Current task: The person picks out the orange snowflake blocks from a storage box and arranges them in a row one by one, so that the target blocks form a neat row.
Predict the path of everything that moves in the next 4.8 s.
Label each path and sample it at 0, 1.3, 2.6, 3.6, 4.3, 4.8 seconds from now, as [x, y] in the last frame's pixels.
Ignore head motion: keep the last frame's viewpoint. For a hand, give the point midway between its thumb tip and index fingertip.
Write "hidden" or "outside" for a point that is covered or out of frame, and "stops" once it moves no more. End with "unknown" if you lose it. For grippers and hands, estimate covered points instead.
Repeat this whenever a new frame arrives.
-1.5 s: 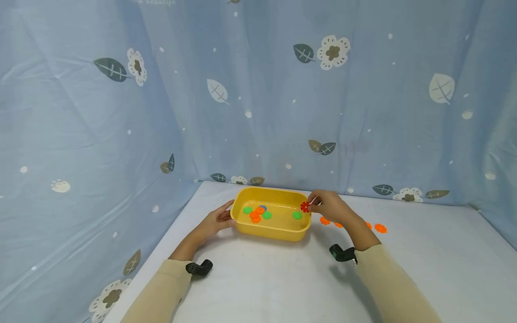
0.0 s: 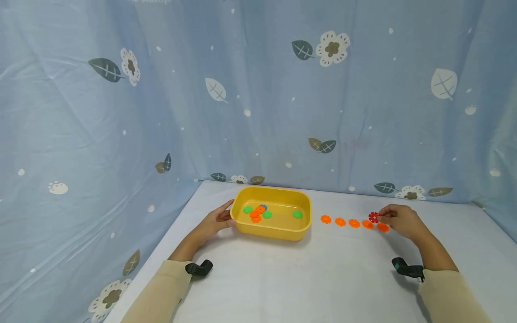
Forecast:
red snowflake block: [373, 217] [331, 202] [275, 221] stops
orange snowflake block: [256, 219] [256, 219] [257, 217] [274, 209] [312, 199] [331, 208]
right hand: [380, 219] [335, 202] [256, 223] [274, 211] [313, 202] [333, 210]

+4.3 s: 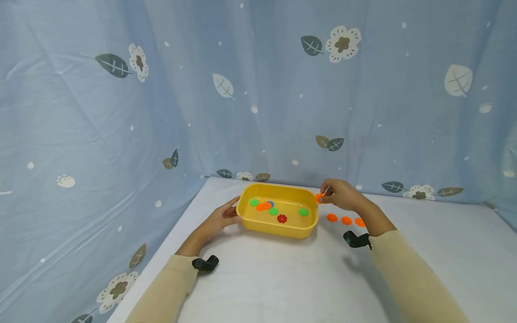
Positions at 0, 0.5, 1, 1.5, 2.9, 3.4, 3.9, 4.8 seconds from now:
orange snowflake block: [319, 197] [338, 206] [358, 211] [383, 220] [405, 226] stops
right hand: [320, 200] [340, 208] [361, 214] [387, 222] [410, 229] [389, 219] [338, 199] [276, 204]

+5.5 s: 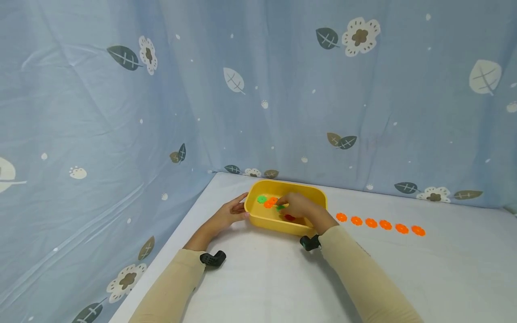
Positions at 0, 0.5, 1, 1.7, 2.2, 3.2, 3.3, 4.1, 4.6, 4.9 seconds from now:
orange snowflake block: [273, 201] [273, 201] [278, 211] [282, 204] [282, 200] [326, 193] [331, 194] [364, 202] [383, 209] [392, 212]
green snowflake block: [279, 208] [279, 208] [286, 218] stops
right hand: [276, 211] [275, 210] [278, 213] [279, 209] [281, 202] [328, 195] [333, 195] [366, 203] [387, 212] [396, 215]

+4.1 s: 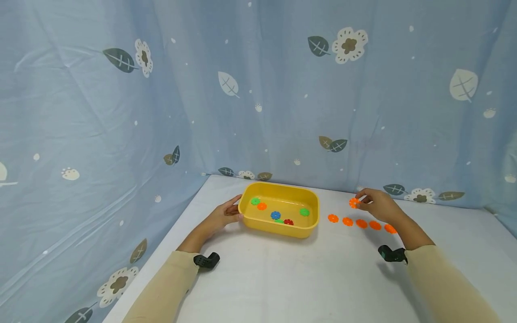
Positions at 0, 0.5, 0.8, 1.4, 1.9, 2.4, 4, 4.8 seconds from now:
orange snowflake block: [354, 203] [372, 210] [381, 212] [395, 218] [400, 223] [404, 227] stops
right hand: [356, 204] [376, 212] [385, 215] [400, 221] [405, 225] [411, 229] [410, 222] [345, 200]

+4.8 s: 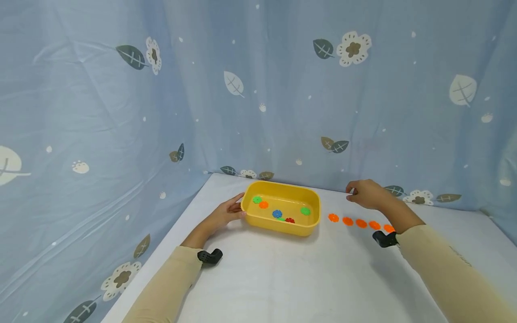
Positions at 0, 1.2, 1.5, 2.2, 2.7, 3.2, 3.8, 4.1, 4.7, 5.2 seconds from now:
orange snowflake block: [263, 205] [263, 205] [263, 205] [272, 208] [277, 204] [299, 197] [322, 197] [330, 198] [352, 209] [375, 217]
right hand: [346, 200] [268, 209] [266, 210] [271, 211] [276, 206] [300, 199] [324, 199] [332, 200] [355, 211] [379, 219]

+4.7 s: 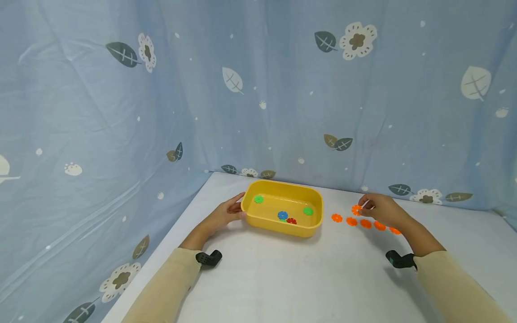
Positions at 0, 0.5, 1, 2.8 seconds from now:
orange snowflake block: [356, 210] [381, 218] [407, 226] [428, 235]
right hand: [359, 212] [385, 221] [413, 227] [440, 236]

